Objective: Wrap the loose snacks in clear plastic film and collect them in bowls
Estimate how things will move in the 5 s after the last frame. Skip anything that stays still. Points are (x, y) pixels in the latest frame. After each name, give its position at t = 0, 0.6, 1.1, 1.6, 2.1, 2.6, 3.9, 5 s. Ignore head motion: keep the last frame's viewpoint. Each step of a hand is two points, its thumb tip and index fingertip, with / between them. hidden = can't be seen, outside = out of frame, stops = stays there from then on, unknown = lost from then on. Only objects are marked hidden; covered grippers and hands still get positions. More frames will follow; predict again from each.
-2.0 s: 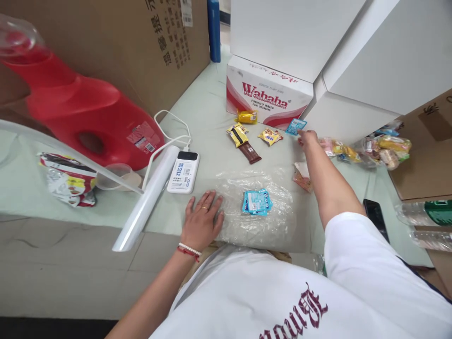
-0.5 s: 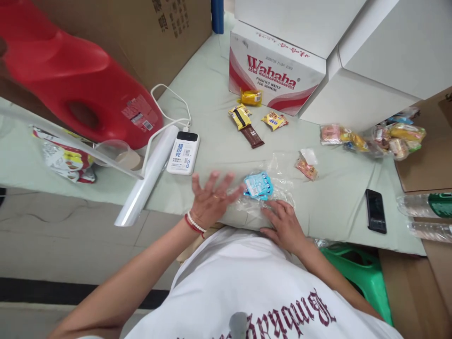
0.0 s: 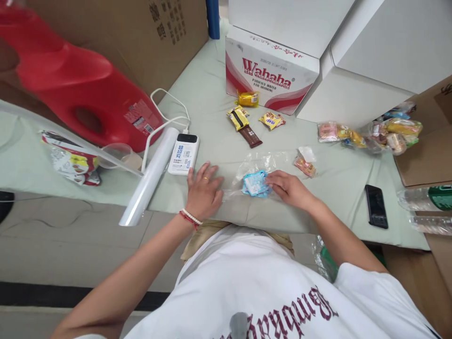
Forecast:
stack of blue snack packets: (256, 185) (256, 185) (256, 185) (258, 187) (260, 187) (255, 182) (252, 177) (251, 176)
left hand: (217, 191)/(226, 179) (217, 184)/(219, 186) (225, 200)/(234, 195) (251, 188)/(256, 181) (250, 191)/(257, 183) (243, 190)/(249, 188) (252, 185)/(260, 181) (247, 179)/(248, 167)
right hand: (271, 187)/(262, 187) (260, 174)/(254, 173) (261, 178)/(256, 181) (263, 170)/(258, 169) (257, 155)/(254, 157) (251, 193)/(243, 185) (254, 201)/(248, 205) (257, 179)/(257, 180)

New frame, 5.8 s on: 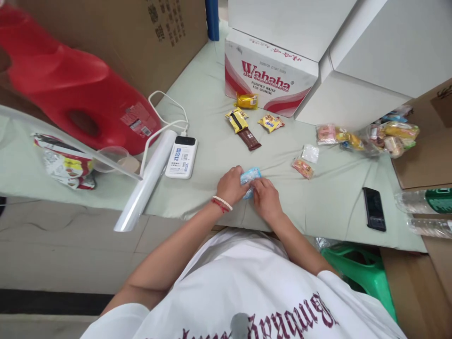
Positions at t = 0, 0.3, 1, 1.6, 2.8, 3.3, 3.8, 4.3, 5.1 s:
stack of blue snack packets: (250, 179) (250, 175) (306, 160) (339, 151) stops
clear plastic film sheet: (250, 179) (250, 177) (307, 161) (339, 151) stops
crumpled scrap of plastic film: (310, 153) (310, 153) (310, 153) (319, 151) (259, 199) (261, 187) (267, 186) (268, 179) (244, 195)
left hand: (247, 183)/(244, 178) (253, 179)/(248, 179) (226, 204)/(233, 201) (228, 200)/(232, 199) (247, 212)/(242, 208) (231, 193)/(229, 187) (223, 186)/(223, 180) (233, 185)/(234, 188) (225, 184)/(221, 177)
right hand: (255, 188)/(247, 185) (247, 206)/(253, 176) unknown

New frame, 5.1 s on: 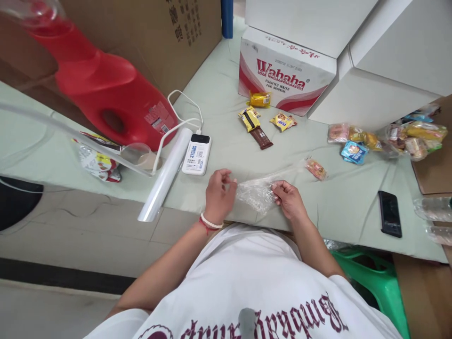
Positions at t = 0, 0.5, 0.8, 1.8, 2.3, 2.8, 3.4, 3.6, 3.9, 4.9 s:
crumpled scrap of plastic film: (256, 193) (266, 193) (273, 192) (273, 175) (374, 253) hidden hidden hidden hidden hidden
roll of plastic film: (165, 175) (165, 175) (165, 175) (165, 175) (165, 175) (169, 166) (209, 182) (230, 185) (246, 194) (242, 193)
left hand: (238, 181)/(234, 175) (249, 166)/(250, 173) (271, 185)/(266, 185) (245, 164)/(240, 172) (252, 192)/(254, 194) (171, 186)/(160, 180) (215, 212)/(202, 196) (232, 198)/(230, 193) (252, 179)/(252, 185) (256, 177)/(243, 175)
right hand: (270, 186)/(273, 188) (275, 193)/(277, 195) (273, 194)/(275, 196) (302, 181)/(299, 181) (396, 261)/(397, 263) (327, 182)/(322, 180) (213, 183)/(219, 194) (236, 176)/(243, 190) (255, 181)/(261, 195) (306, 161)/(299, 169)

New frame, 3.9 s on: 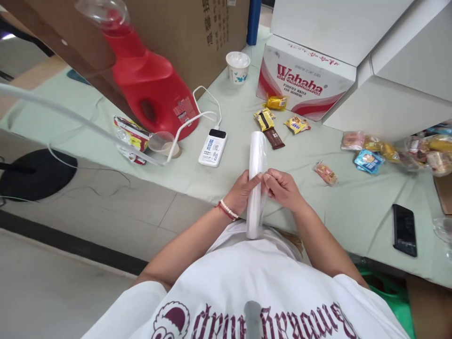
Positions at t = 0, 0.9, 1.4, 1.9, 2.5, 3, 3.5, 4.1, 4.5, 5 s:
roll of plastic film: (256, 186) (251, 187) (247, 181) (239, 178) stops
yellow snack packet: (297, 124) (297, 124) (297, 124) (297, 124) (297, 124) (297, 124) (292, 111) (285, 142) (283, 175) (282, 174)
yellow snack packet with black stripe: (265, 119) (265, 119) (265, 119) (265, 119) (265, 119) (265, 119) (265, 119) (278, 141) (278, 173) (279, 174)
left hand: (262, 173)/(261, 180) (265, 173)/(253, 171) (263, 175)/(248, 167) (253, 174)/(241, 164) (244, 169)/(240, 154) (245, 182)/(251, 176) (244, 183)/(249, 176) (246, 185)/(249, 176) (247, 174)/(235, 158) (249, 174)/(241, 170)
right hand: (265, 174)/(269, 190) (316, 161)/(309, 169) unknown

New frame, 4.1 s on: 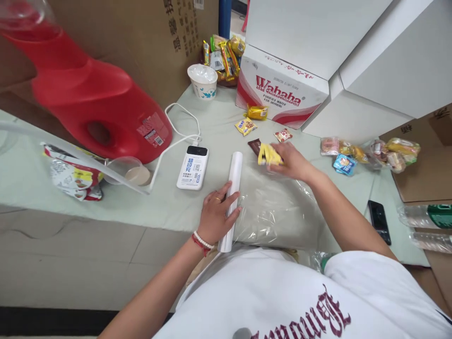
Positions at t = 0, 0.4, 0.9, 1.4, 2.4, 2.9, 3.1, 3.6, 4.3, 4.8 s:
roll of plastic film: (231, 202) (231, 202) (231, 202) (229, 202) (226, 206) (227, 193) (225, 197) stops
clear plastic film sheet: (274, 209) (274, 209) (274, 209) (274, 209) (269, 209) (284, 211) (284, 211) (293, 200) (293, 195) (289, 191)
yellow snack packet: (273, 155) (275, 189) (273, 188) (276, 195) (292, 200) (280, 195) (285, 197) stops
yellow snack packet with black stripe: (266, 154) (268, 187) (269, 186) (272, 192) (274, 194) stops
left hand: (238, 206)/(239, 195) (237, 194)/(222, 177) (238, 192)/(229, 188) (237, 191)/(227, 188) (228, 188)/(217, 185) (232, 194)/(238, 176) (231, 219)/(253, 212) (248, 200)/(245, 202) (261, 187)/(261, 191) (250, 164)/(250, 163)
right hand: (265, 166)/(265, 148) (268, 197)/(270, 171) (269, 194)/(270, 179) (270, 198)/(273, 184) (255, 198)/(256, 181) (290, 207)/(285, 199) (292, 251)/(287, 236) (315, 205)/(309, 212) (311, 192)/(312, 202) (314, 188)/(315, 186)

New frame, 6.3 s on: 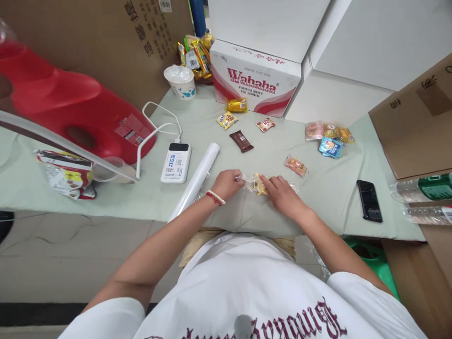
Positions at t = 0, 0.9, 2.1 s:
clear plastic film sheet: (257, 185) (273, 186) hidden
left hand: (243, 181)/(241, 181) (271, 185)/(262, 177) (211, 220)/(223, 218)
right hand: (269, 191)/(258, 179) (284, 191)/(287, 193) unknown

